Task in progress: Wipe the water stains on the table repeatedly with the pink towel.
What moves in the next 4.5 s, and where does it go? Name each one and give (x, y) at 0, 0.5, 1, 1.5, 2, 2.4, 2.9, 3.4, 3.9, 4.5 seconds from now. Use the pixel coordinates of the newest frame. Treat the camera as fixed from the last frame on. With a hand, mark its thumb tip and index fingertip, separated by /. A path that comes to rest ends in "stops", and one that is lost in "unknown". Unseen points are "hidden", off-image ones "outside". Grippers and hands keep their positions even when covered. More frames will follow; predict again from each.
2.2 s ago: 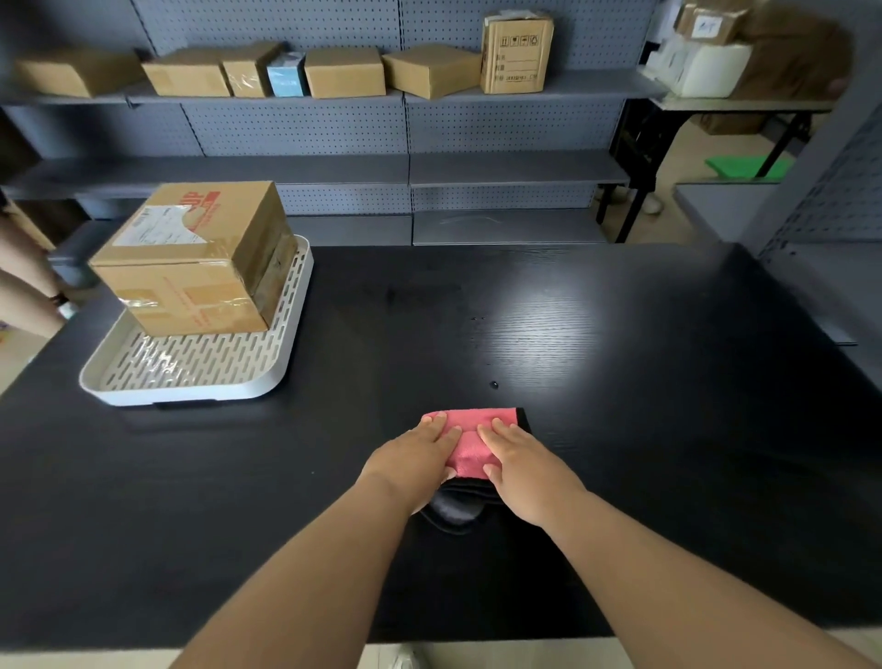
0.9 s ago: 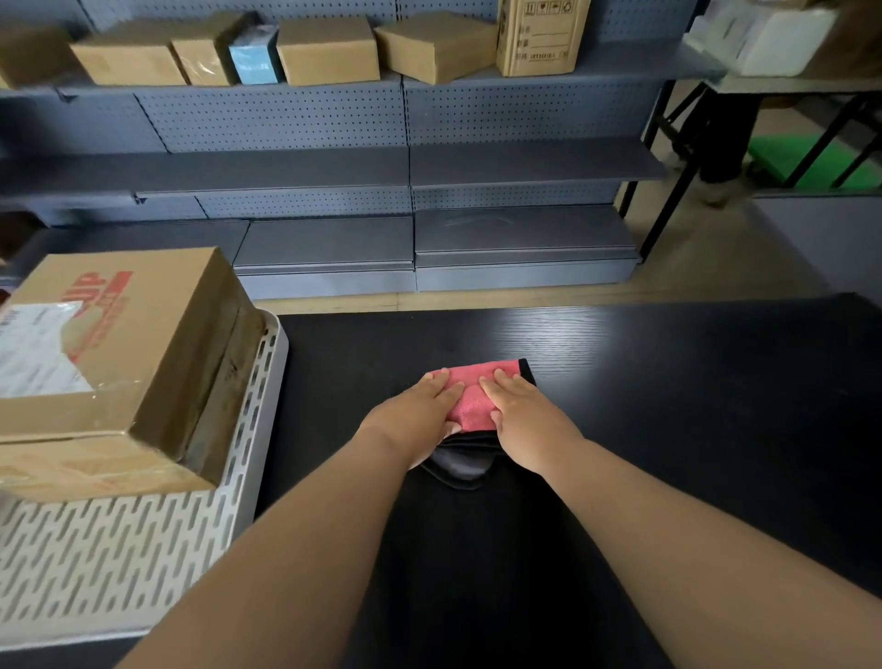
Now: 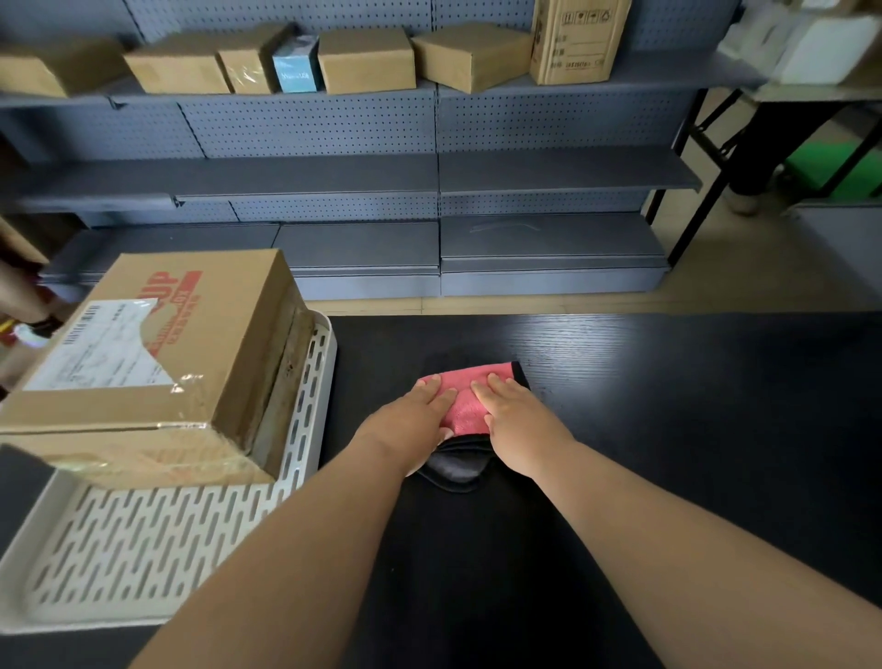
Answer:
pink towel with black trim: (466, 411) (477, 572) outside outside (601, 594) (560, 469) (531, 388) (531, 383) (579, 471) outside
left hand: (450, 423)/(454, 378) (455, 594)/(460, 520) outside outside (590, 615)/(591, 534) (550, 481)/(553, 424) (519, 397)/(521, 353) (518, 388)/(519, 346) (563, 479)/(563, 421) outside
right hand: (489, 410)/(474, 371) (507, 573)/(484, 511) outside outside (627, 596)/(606, 527) (583, 468)/(569, 421) (553, 386)/(540, 348) (554, 383)/(542, 346) (603, 475)/(591, 427) outside

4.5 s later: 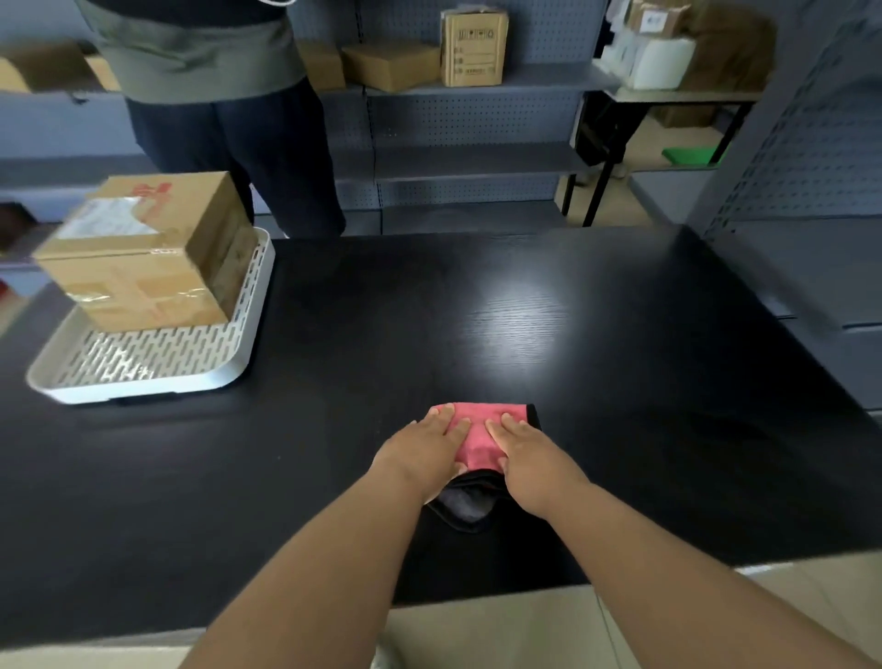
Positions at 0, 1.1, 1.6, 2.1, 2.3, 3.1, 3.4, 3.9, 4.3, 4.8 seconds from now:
pink towel with black trim: (478, 451) (322, 462) (336, 410) (358, 320) (362, 293) (352, 288) (334, 326) (316, 428) (367, 472) (399, 403)
left hand: (463, 455)/(468, 407) (302, 476)/(322, 422) (320, 419)/(334, 373) (348, 324)/(354, 291) (353, 297)/(356, 266) (343, 296)/(341, 267) (322, 339)/(322, 303) (300, 444)/(309, 391) (346, 490)/(363, 431) (384, 415)/(396, 368)
right hand: (501, 453)/(489, 409) (348, 466)/(338, 412) (355, 415)/(351, 370) (377, 318)/(367, 289) (380, 291)/(370, 265) (373, 285)/(356, 259) (357, 323)/(338, 292) (341, 423)/(324, 382) (386, 475)/(380, 424) (413, 399)/(408, 364)

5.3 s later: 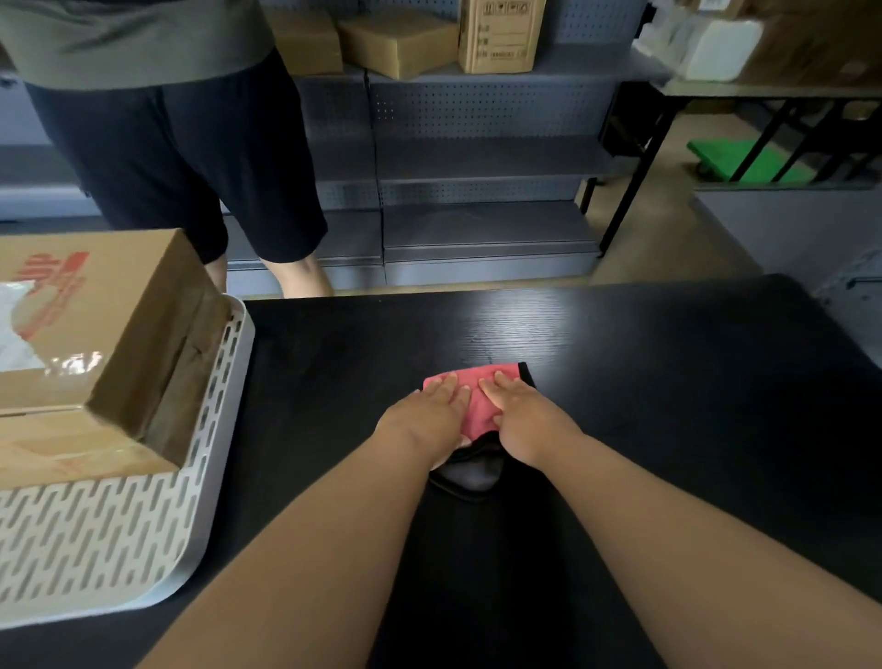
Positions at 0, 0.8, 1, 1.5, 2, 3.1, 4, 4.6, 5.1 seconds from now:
pink towel with black trim: (480, 415) (507, 385) (529, 422) (552, 612) outside (354, 484) (429, 355) (538, 371) (585, 479)
left hand: (468, 428)/(468, 373) (496, 396)/(491, 348) (517, 436)/(513, 381) (532, 638)/(537, 546) outside (341, 504)/(345, 431) (423, 360)/(417, 317) (531, 378)/(524, 333) (575, 494)/(571, 430)
right hand: (498, 409)/(481, 369) (525, 381)/(507, 344) (548, 416)/(533, 378) (575, 608)/(560, 541) outside/(434, 667) (385, 478)/(361, 426) (450, 352)/(433, 316) (554, 368)/(540, 336) (604, 476)/(592, 429)

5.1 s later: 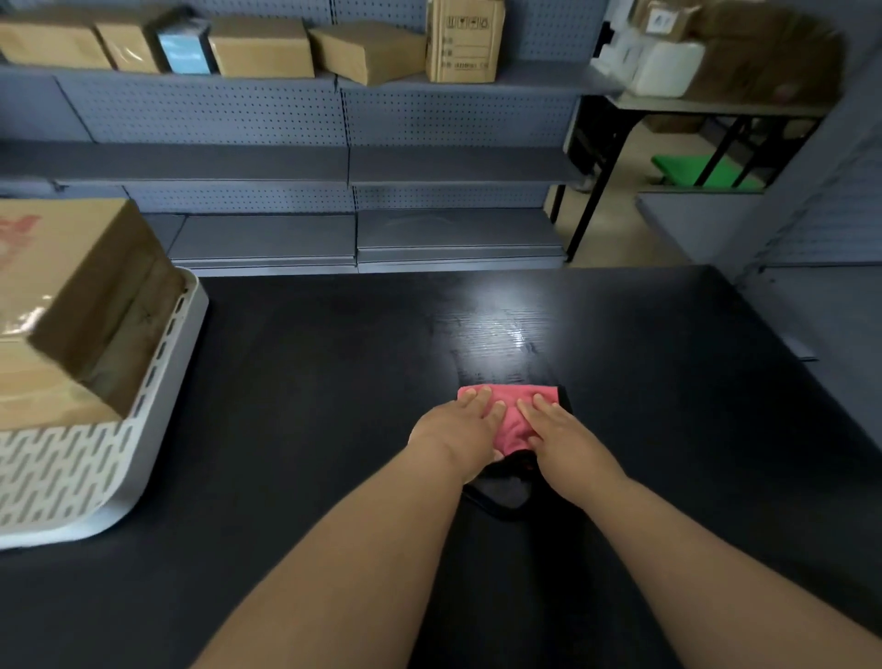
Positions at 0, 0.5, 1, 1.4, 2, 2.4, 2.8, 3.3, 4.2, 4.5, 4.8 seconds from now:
pink towel with black trim: (511, 435) outside outside (280, 646) (296, 406) (302, 349) (312, 331) (397, 328) (538, 372) (558, 414) (559, 502)
left hand: (499, 445)/(500, 391) outside/(445, 613) outside outside/(277, 572) (283, 415)/(287, 360) (294, 356)/(296, 312) (303, 339)/(307, 297) (391, 330)/(386, 292) (534, 377)/(523, 336) (555, 425)/(543, 375) (552, 525)/(545, 456)
right hand: (528, 431)/(520, 391) outside/(474, 597) outside/(333, 667) (321, 624)/(300, 555) (323, 394)/(303, 358) (328, 344)/(310, 310) (332, 327)/(321, 296) (417, 324)/(401, 295) (557, 368)/(540, 337) (579, 412)/(559, 374) (592, 507)/(565, 445)

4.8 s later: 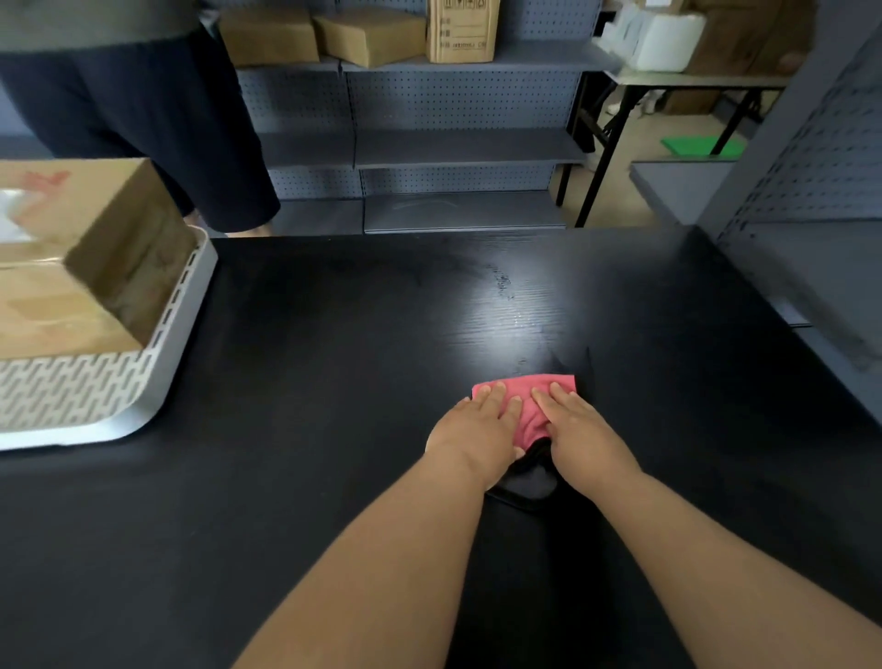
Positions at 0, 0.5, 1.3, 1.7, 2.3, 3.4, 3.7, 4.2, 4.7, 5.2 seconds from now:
pink towel with black trim: (529, 425) (402, 564) (340, 526) (373, 383) (388, 289) (370, 349) (321, 437) (238, 558) (217, 533) (179, 503)
left hand: (520, 441)/(517, 385) (384, 593)/(395, 506) (326, 548)/(338, 468) (365, 393)/(368, 341) (381, 298)/(381, 262) (358, 358)/(362, 314) (305, 454)/(314, 394) (219, 582)/(238, 499) (195, 558)/(219, 477) (158, 532)/(175, 457)
right hand: (561, 430)/(538, 379) (439, 557)/(420, 490) (380, 524)/(354, 458) (401, 380)/(382, 336) (407, 285)/(393, 256) (397, 349)/(380, 308) (358, 436)/(334, 383) (280, 555)/(255, 487) (258, 525)/(234, 465) (218, 496)/(194, 441)

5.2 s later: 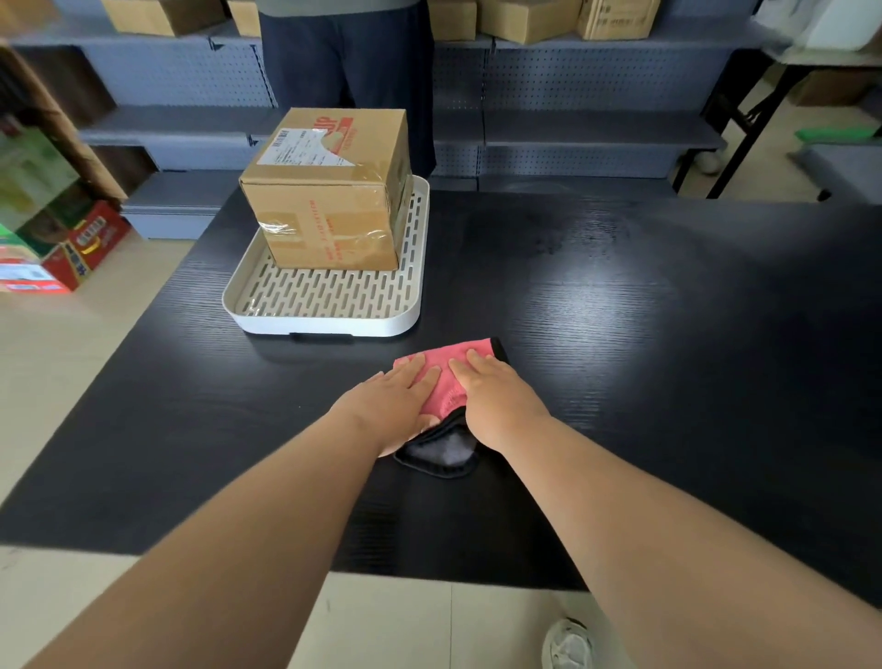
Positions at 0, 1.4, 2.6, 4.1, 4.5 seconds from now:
pink towel with black trim: (445, 393) (654, 429) (652, 230) (532, 361) (486, 407)
left hand: (437, 410)/(438, 356) (647, 443)/(654, 384) (652, 234)/(646, 206) (524, 374)/(527, 326) (476, 425)/(483, 367)
right hand: (478, 391)/(452, 347) (682, 438)/(664, 386) (674, 230)/(656, 205) (561, 360)/(543, 320) (517, 408)/(500, 360)

